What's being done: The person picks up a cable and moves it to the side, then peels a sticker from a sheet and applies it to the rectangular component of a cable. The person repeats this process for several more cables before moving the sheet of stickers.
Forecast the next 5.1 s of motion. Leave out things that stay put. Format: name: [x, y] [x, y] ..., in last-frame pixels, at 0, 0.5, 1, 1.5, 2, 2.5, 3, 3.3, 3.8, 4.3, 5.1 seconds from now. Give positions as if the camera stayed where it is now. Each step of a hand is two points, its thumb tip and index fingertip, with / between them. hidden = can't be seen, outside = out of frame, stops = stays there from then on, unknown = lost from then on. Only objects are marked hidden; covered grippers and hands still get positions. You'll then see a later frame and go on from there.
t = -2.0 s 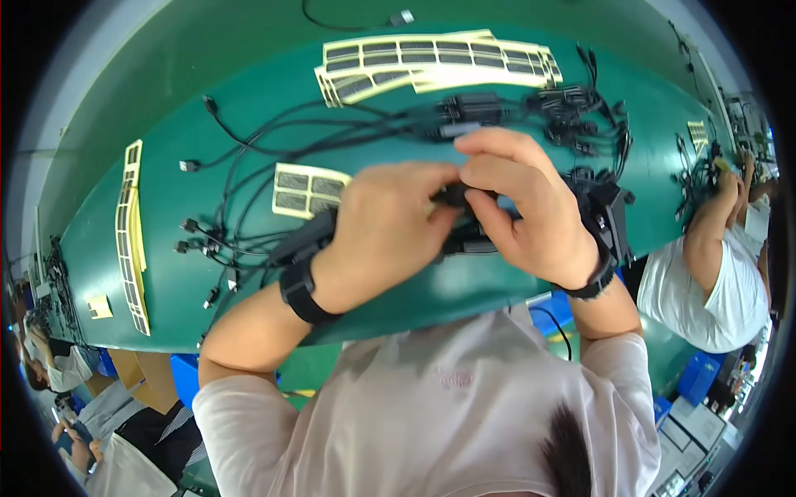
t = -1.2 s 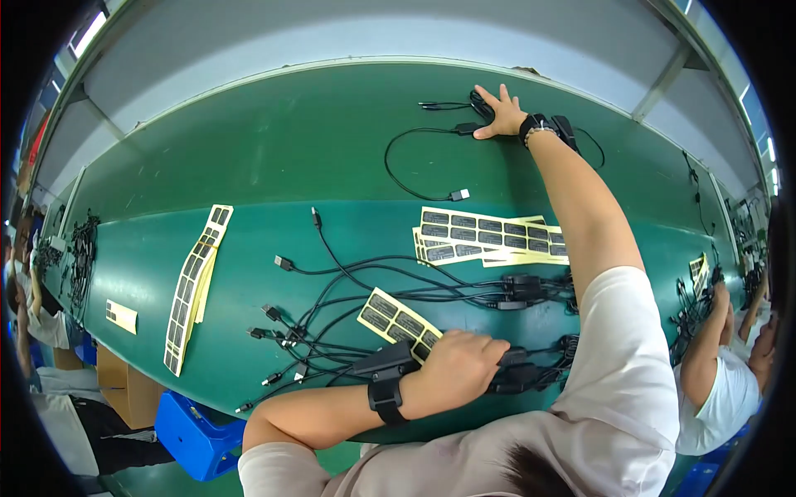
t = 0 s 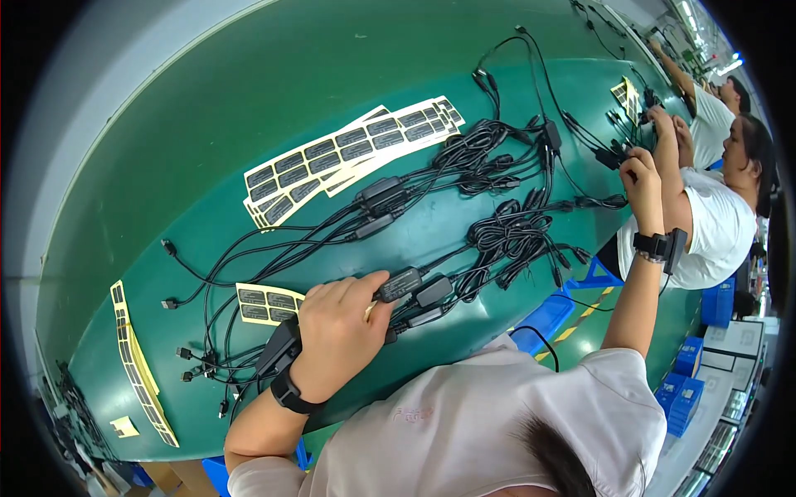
black cable with rectangular module: [398, 285] [399, 284] [396, 296] [392, 301] [392, 303] [394, 302] [397, 299] [396, 298] [417, 308] [413, 300] [418, 289]
black cable with coiled end: [607, 158] [600, 154] [583, 171] stops
yellow sheet of black stickers: [271, 304] [273, 306] [278, 308] [278, 314] [282, 316] [280, 321] [280, 321] [280, 322] [278, 318] [280, 321] [276, 313]
black label sticker: [399, 285] [400, 284] hidden hidden hidden hidden hidden hidden [461, 273] [399, 273] [429, 303]
left hand: [390, 300]/[385, 278] [387, 300]/[380, 278] [392, 305]/[388, 283] [387, 310]/[384, 294] [388, 310]/[384, 304] [388, 311]/[385, 295] [404, 312]/[387, 287] [403, 312]/[387, 283] [405, 319]/[395, 294] [397, 299]/[394, 291] [398, 316]/[394, 281]
right hand: [625, 170]/[630, 167] [610, 174]/[612, 163] [415, 293]/[419, 295] [406, 297]/[415, 303] [407, 305]/[398, 317] [405, 323]/[383, 328] [408, 297]/[390, 291] [408, 297]/[398, 291] [460, 260]/[459, 251] [450, 241]/[447, 216] [445, 294]/[450, 291]

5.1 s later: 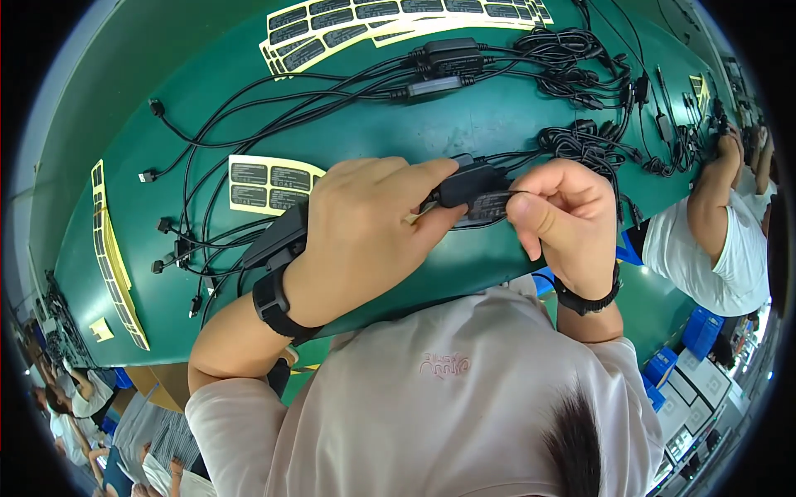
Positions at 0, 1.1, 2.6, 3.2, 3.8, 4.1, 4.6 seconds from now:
black cable with rectangular module: [473, 184] [469, 187] [463, 179] [463, 178] [605, 32] [428, 102] hidden
yellow sheet of black stickers: [274, 185] [280, 172] [282, 176] [275, 181] [160, 260] [225, 219] [391, 139]
black label sticker: [490, 205] [470, 191] [463, 178] [465, 178] [606, 29] [428, 101] hidden
left hand: [437, 214]/[446, 166] [452, 212]/[449, 169] [445, 203]/[443, 157] [444, 192]/[432, 159] [149, 187]/[139, 160] [230, 143]/[217, 118] [358, 131]/[372, 71]
right hand: [514, 197]/[521, 196] [486, 184]/[490, 178] [509, 160]/[524, 146] [499, 189]/[507, 164] [696, 83]/[682, 41] [511, 90]/[499, 63] [478, 120]/[473, 59]

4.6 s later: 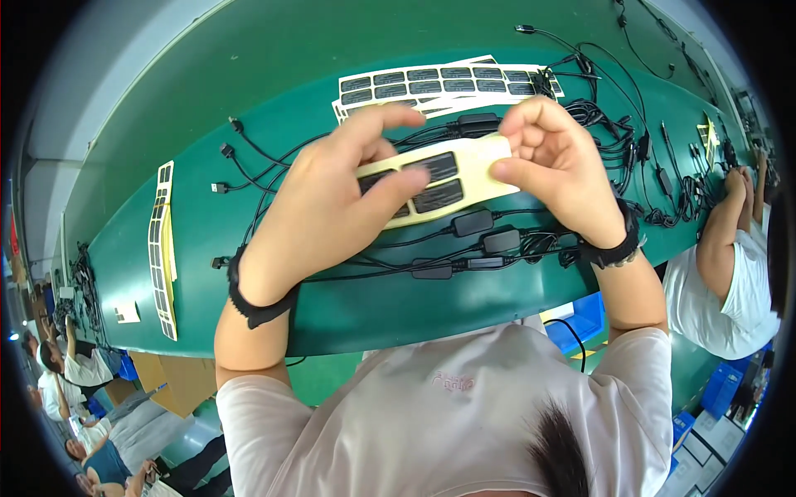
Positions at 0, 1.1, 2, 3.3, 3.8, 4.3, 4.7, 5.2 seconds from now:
yellow sheet of black stickers: [429, 183] [453, 241] [210, 141] [332, 195] [332, 202] stops
black label sticker: hidden hidden [495, 130] [491, 222] [483, 222] stops
left hand: [406, 174]/[419, 129] [459, 207]/[471, 178] [114, 130]/[113, 103] [467, 242]/[463, 208] [468, 243]/[458, 214] stops
right hand: [495, 172]/[492, 124] [481, 224]/[480, 214] [530, 206]/[523, 142] [504, 219]/[507, 212] stops

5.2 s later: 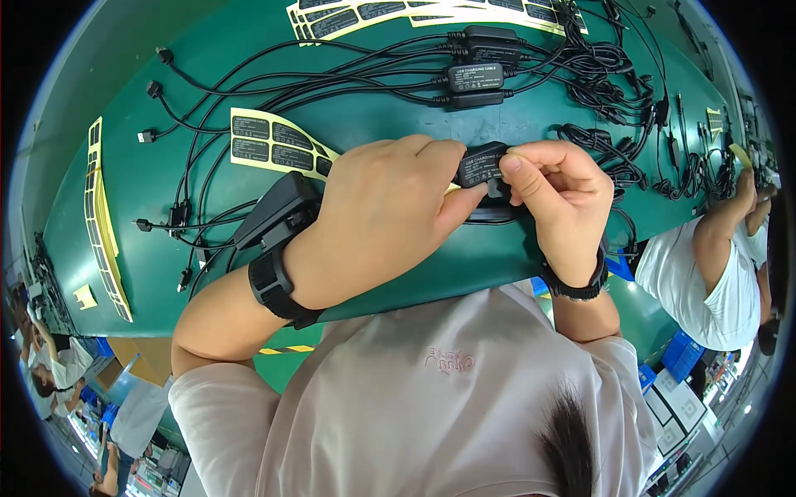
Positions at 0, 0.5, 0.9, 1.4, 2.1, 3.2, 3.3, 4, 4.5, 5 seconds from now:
yellow sheet of black stickers: [281, 143] [272, 145] [247, 136] hidden [446, 156] [403, 215] [406, 210] [302, 291] [231, 128] [75, 285]
black cable with rectangular module: [481, 163] [482, 163] [476, 165] [688, 33] hidden [445, 59] stops
black label sticker: [481, 166] [481, 163] [476, 163] [679, 24] hidden [445, 59] stops
left hand: [467, 193]/[451, 157] [468, 193]/[454, 153] [446, 182]/[438, 156] [186, 73]/[174, 55] [449, 78]/[445, 33] [448, 149]/[451, 107] [445, 149]/[446, 112] [338, 216]/[356, 163] unknown
right hand: [506, 162]/[509, 157] [529, 142]/[542, 127] [533, 174]/[536, 145] unknown

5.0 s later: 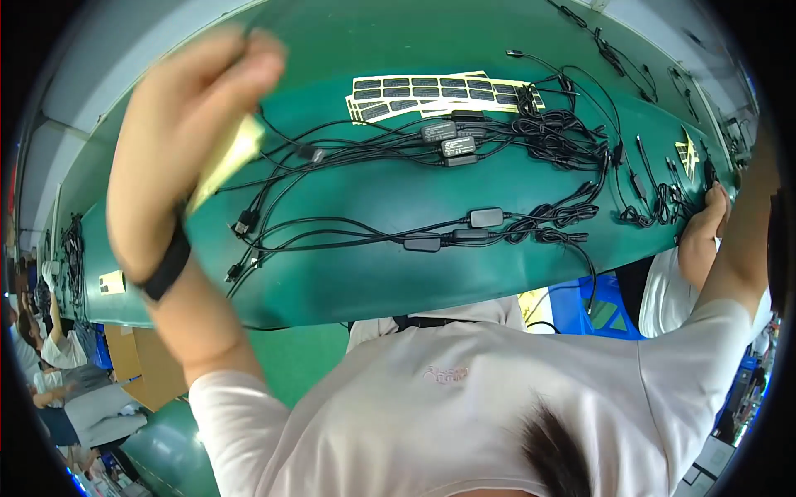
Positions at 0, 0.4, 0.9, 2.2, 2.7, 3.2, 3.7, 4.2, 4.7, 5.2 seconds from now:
yellow sheet of black stickers: [230, 158] [300, 184] [353, 204] [344, 217] [344, 217] [343, 217] [342, 217] [343, 213] [424, 233] [188, 148]
black cable with rectangular module: [475, 93] [491, 190] [484, 203] [483, 233] [482, 232] [481, 230] [477, 229] [476, 223] [476, 204] [499, 79]
black label sticker: hidden [505, 169] [541, 152] [475, 220] [474, 220] [473, 220] [470, 220] [474, 213] [479, 197] [500, 75]
left hand: [269, 64]/[270, 69] [356, 230]/[358, 192] [462, 219]/[471, 179] [456, 232]/[454, 211] [455, 232]/[454, 212] [455, 233]/[452, 213] [455, 233]/[452, 213] [457, 228]/[456, 204] [456, 196]/[454, 184] [279, 139]/[283, 119]
right hand: [657, 25]/outside [537, 197]/[515, 164] [527, 211]/[522, 152] [489, 214]/[488, 208] [486, 214]/[485, 208] [485, 215]/[484, 208] [480, 217]/[482, 208] [497, 193]/[507, 165] [536, 203]/[531, 178] [592, 94]/[573, 68]

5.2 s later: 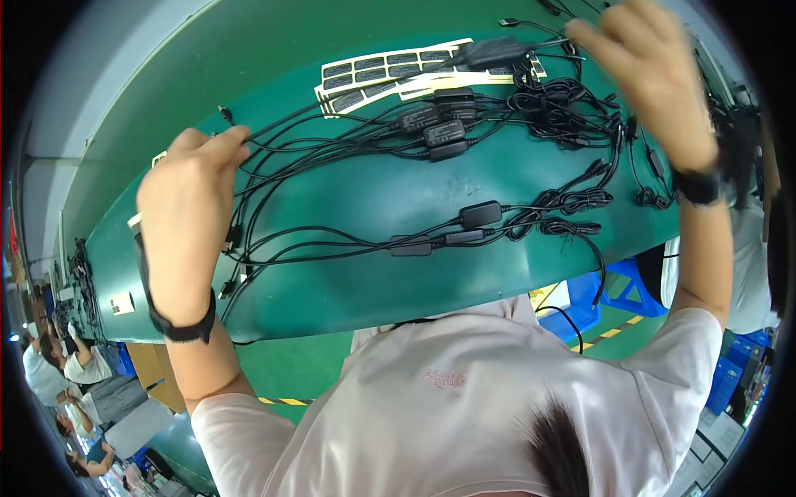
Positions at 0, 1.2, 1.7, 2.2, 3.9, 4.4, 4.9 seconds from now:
yellow sheet of black stickers: [147, 193] [430, 230] [418, 232] [417, 243] [364, 44] [126, 111] [282, 258]
black cable with rectangular module: [491, 53] [448, 94] stops
black label sticker: hidden hidden [425, 201] hidden hidden hidden [680, 90]
left hand: [240, 160]/[240, 137] [431, 244]/[442, 185] [424, 215]/[428, 178] [433, 206]/[403, 218] outside [140, 12]/[144, 21] [303, 229]/[298, 191]
right hand: [611, 67]/[585, 35] [454, 248]/[453, 225] [457, 208]/[455, 187] [439, 215]/[437, 196] unknown

